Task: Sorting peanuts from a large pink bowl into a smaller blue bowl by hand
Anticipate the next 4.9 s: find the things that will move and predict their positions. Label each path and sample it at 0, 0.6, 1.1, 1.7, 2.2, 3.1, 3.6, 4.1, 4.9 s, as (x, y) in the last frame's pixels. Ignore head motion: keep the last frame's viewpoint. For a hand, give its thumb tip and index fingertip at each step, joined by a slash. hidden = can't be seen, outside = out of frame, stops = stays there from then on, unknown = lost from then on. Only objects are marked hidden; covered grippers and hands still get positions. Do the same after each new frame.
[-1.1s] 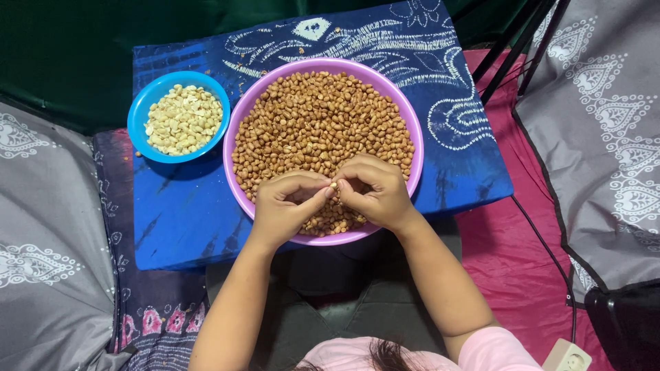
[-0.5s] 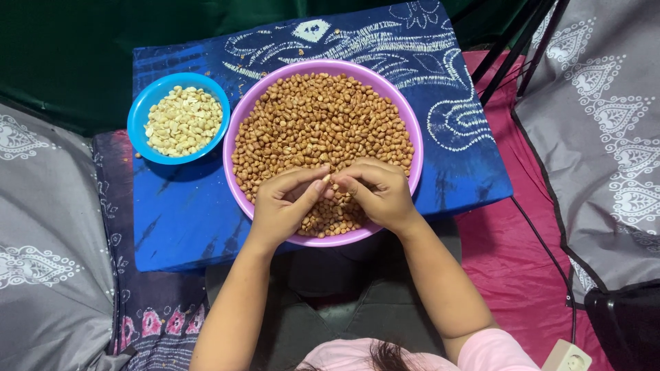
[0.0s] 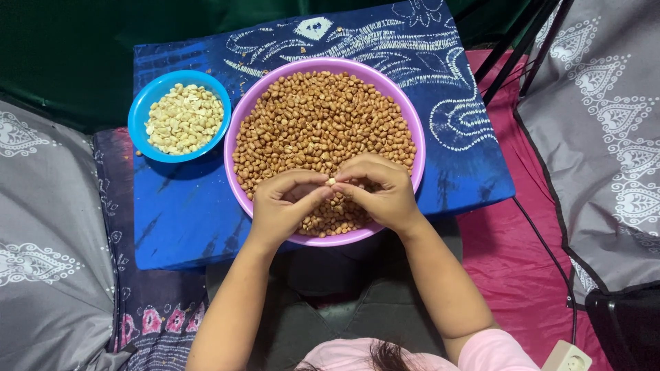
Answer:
left hand: (330, 191)/(327, 177) (329, 187)/(328, 172) (335, 191)/(333, 180) (334, 192)/(332, 188) (332, 191)/(331, 190) (326, 186)/(327, 178) (326, 183)/(327, 176) (319, 181)/(320, 171) (326, 188)/(327, 181)

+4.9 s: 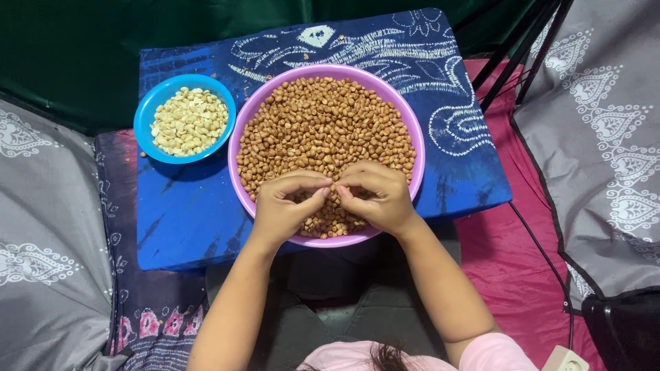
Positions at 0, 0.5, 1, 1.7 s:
right hand: (336, 186)/(338, 188) (339, 183)/(340, 188) (339, 181)/(340, 184) (345, 174)/(348, 189)

